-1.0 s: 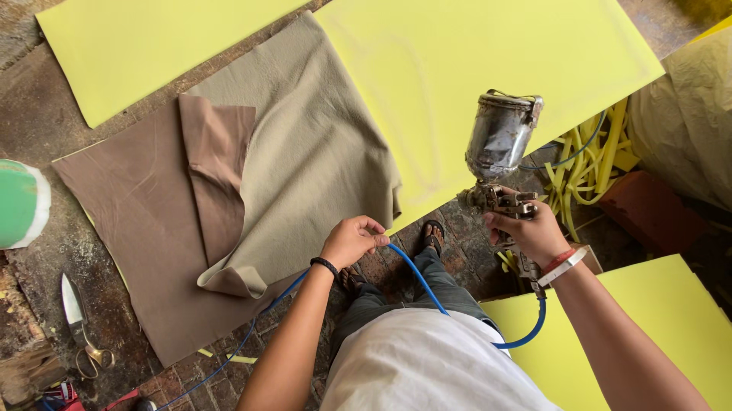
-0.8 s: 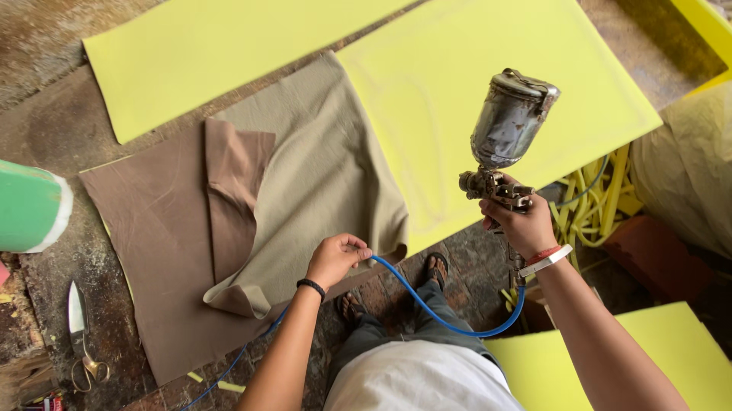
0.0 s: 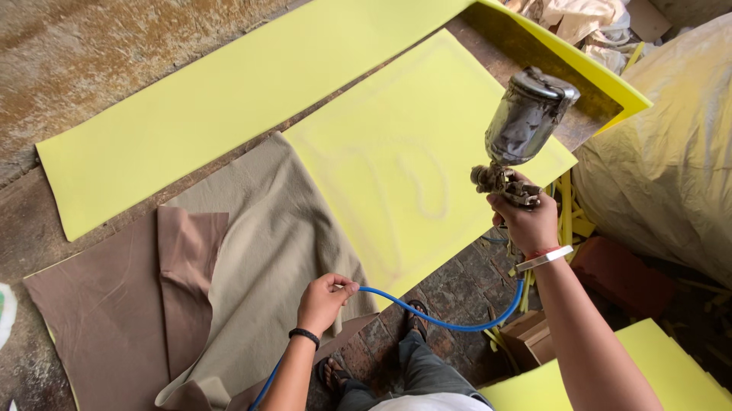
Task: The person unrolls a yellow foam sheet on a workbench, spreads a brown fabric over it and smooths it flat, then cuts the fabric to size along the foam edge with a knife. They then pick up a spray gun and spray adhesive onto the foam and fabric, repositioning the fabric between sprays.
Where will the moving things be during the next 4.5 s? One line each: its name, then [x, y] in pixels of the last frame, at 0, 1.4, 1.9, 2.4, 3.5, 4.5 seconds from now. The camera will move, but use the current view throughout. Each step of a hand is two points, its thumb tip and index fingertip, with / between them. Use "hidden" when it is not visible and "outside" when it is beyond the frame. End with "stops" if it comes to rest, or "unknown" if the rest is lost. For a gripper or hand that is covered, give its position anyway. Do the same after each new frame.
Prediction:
metal spray gun with cup: [520, 138] [587, 141] [498, 140] [479, 218] outside [16, 351]
blue air hose: [437, 323] [484, 327] [441, 345] outside outside outside
left hand: [358, 286]/[351, 289] [399, 290]/[392, 291] [345, 332]/[337, 329] outside/[295, 407] outside outside
right hand: [491, 197]/[497, 174] [555, 195]/[558, 175] [473, 201]/[473, 182] [452, 275]/[453, 260] [28, 390]/[35, 358] [60, 378]/[81, 358]

